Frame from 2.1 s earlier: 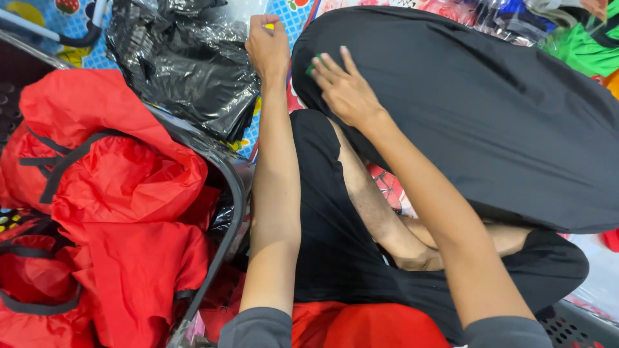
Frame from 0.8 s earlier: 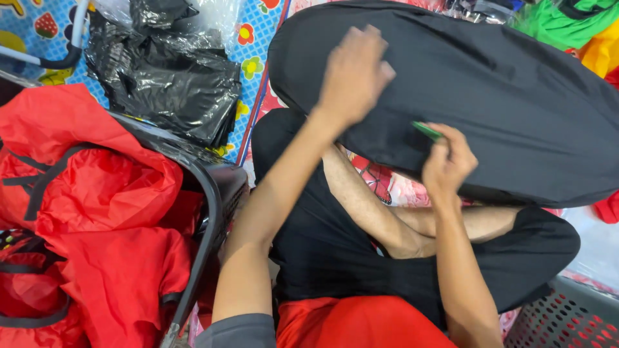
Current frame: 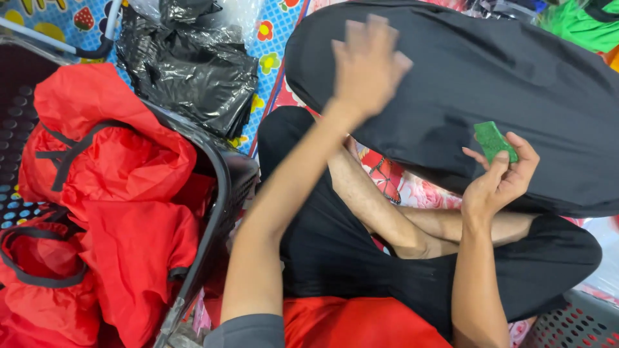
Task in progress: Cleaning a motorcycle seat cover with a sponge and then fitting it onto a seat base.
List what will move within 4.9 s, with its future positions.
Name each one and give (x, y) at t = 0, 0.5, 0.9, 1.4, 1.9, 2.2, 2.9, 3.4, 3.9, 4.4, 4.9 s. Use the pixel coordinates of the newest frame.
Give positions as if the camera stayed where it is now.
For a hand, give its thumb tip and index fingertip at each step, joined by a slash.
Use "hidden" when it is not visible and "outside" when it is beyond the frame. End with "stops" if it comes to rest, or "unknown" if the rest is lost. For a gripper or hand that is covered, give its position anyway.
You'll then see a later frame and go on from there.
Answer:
green sponge: (494, 142) (494, 141) (352, 93) (406, 122) (461, 151) (517, 179) (547, 218) (554, 217) (526, 172) (421, 154) (429, 163)
black fabric seat cover: (462, 102) (446, 96) (439, 99) (445, 107) (457, 107) (457, 107) (457, 107) (451, 111) (436, 108) stops
left hand: (405, 60)/(391, 30) (289, 35)/(290, 50) (280, 54)/(275, 50) (279, 62)/(281, 58) (381, 45)/(373, 19) (416, 65)/(422, 35) (425, 67)/(432, 34) (343, 34)/(345, 19) (414, 152)/(422, 130) (393, 145)/(395, 142) (395, 146)/(395, 141)
right hand: (504, 151)/(514, 136) (504, 153)/(518, 135) (362, 119)/(348, 100) (295, 111)/(291, 110) (469, 161)/(471, 147) (524, 189)/(534, 178) (550, 229)/(566, 224) (550, 225)/(568, 225) (525, 189)/(532, 171) (431, 176)/(425, 158) (435, 178)/(434, 166)

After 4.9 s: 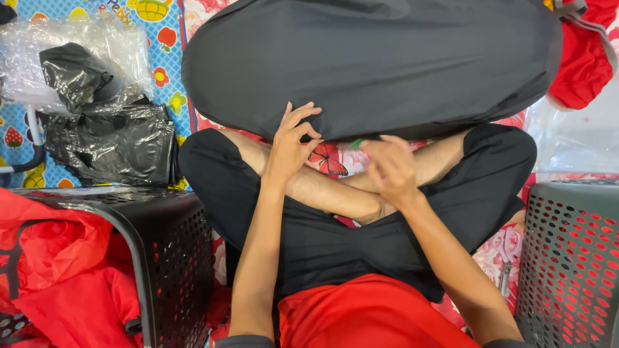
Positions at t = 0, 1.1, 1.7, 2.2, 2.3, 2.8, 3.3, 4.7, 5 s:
green sponge: (357, 144) (351, 134) (374, 129) (437, 132) (474, 145) (501, 142) (496, 143) (521, 199) (500, 225)
left hand: (324, 138)/(318, 136) (340, 135)/(340, 101) (344, 136)/(339, 101) (350, 139)/(339, 101) (365, 146)/(344, 104) (387, 153)/(377, 117) (405, 125)/(406, 128) (175, 121)/(185, 130) (175, 119)/(186, 118)
right hand: (369, 156)/(363, 145) (346, 145)/(339, 133) (371, 141)/(365, 125) (434, 138)/(436, 127) (466, 142)/(471, 132) (506, 140)/(502, 135) (501, 135)/(502, 131) (517, 201)/(533, 196) (502, 226)/(505, 218)

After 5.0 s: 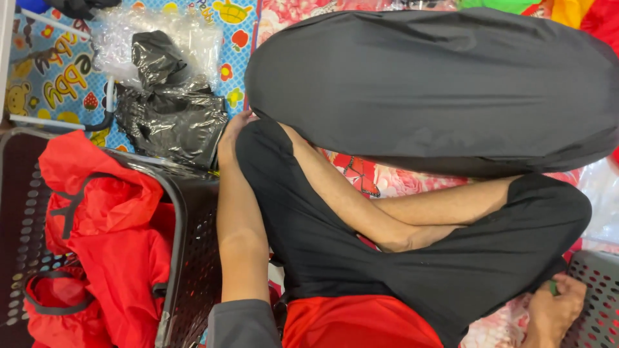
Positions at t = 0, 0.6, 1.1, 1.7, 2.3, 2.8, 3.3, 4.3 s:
green sponge: (552, 287) (528, 215) (498, 125) (277, 30) (303, 17) (290, 15) (231, 75) (298, 52)
left hand: (250, 112)/(258, 113) (260, 109)/(278, 104) (255, 105)/(286, 95) (244, 103)/(273, 90) (245, 104)/(274, 91) (246, 103)/(273, 89) (262, 107)/(277, 102) (267, 98)/(275, 96)
right hand: (555, 289)/(559, 280) (545, 298)/(576, 295) (496, 133)/(497, 121) (297, 41)/(279, 28) (298, 39)/(291, 24) (296, 29)/(292, 22) (237, 70)/(240, 70) (313, 48)/(305, 54)

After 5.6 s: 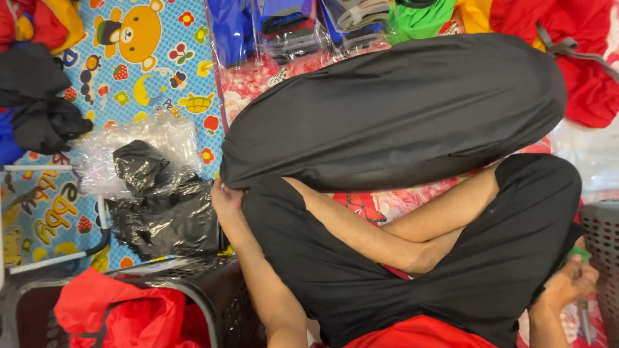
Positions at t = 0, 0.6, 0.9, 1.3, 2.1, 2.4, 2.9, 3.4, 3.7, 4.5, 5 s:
black fabric seat cover: (395, 111) (392, 121) (382, 109) (389, 92) (417, 92) (414, 95) (435, 80) (461, 45) (441, 44) (443, 64) (439, 74)
left hand: (221, 174)/(230, 169) (218, 139)/(224, 139) (210, 104)/(219, 101) (245, 67)/(252, 58) (239, 123)/(256, 107) (172, 186)/(190, 191) (229, 176)/(224, 188) (256, 170)/(229, 113) (271, 189)/(239, 117) (263, 173)/(274, 173) (293, 192)/(295, 163)
right hand: (579, 258)/(574, 270) (575, 290)/(559, 281) (590, 241)/outside (551, 121)/(537, 117) outside outside outside outside outside outside outside

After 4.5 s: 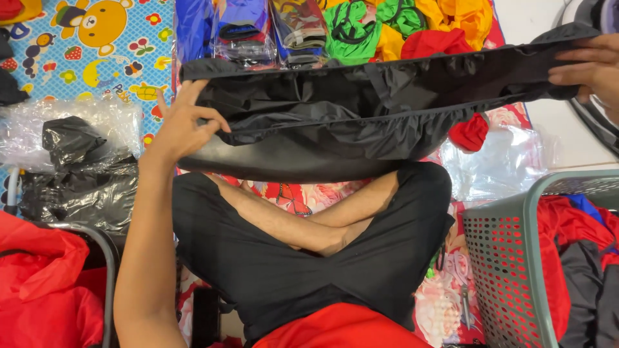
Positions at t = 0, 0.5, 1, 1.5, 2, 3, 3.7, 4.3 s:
black fabric seat cover: (387, 100) (390, 110) (349, 32) (326, 93) (310, 100) (303, 109) (357, 116) (350, 113)
left hand: (217, 128)/(226, 131) (240, 156)/(246, 129) (164, 76)/(167, 36) (207, 137)/(208, 112) (202, 136)/(199, 110) (190, 133)/(189, 137) (215, 144)/(206, 136) (214, 143)/(204, 139)
right hand: (568, 72)/(577, 44) (585, 31)/(582, 34) (510, 39)/outside (443, 107)/(459, 95) (428, 129)/(427, 120) (383, 117)/(380, 124) (390, 157)/(392, 156) (343, 140)/(347, 135)

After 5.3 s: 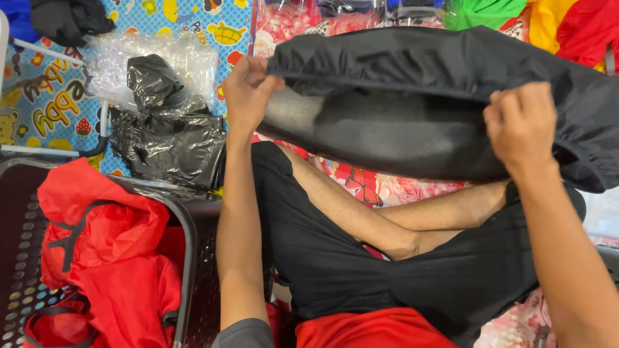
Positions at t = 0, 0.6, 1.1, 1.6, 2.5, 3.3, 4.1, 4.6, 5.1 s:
black fabric seat cover: (440, 72) (435, 84) (433, 79) (446, 83) (442, 83) (455, 75) (422, 79) (420, 73) (425, 69)
left hand: (276, 81)/(270, 70) (260, 99)/(269, 91) (273, 101)/(264, 92) (329, 81)/(322, 47) (343, 125)/(323, 60) (267, 91)/(259, 93) (263, 101)/(258, 102) (252, 128)/(247, 122) (249, 105)/(245, 122)
right hand: (495, 105)/(494, 100) (457, 123)/(454, 123) (451, 118)/(452, 124) (395, 88)/(401, 60) (590, 118)/outside outside (589, 147)/(598, 143) (478, 111)/(511, 92) (334, 102)/(329, 75)

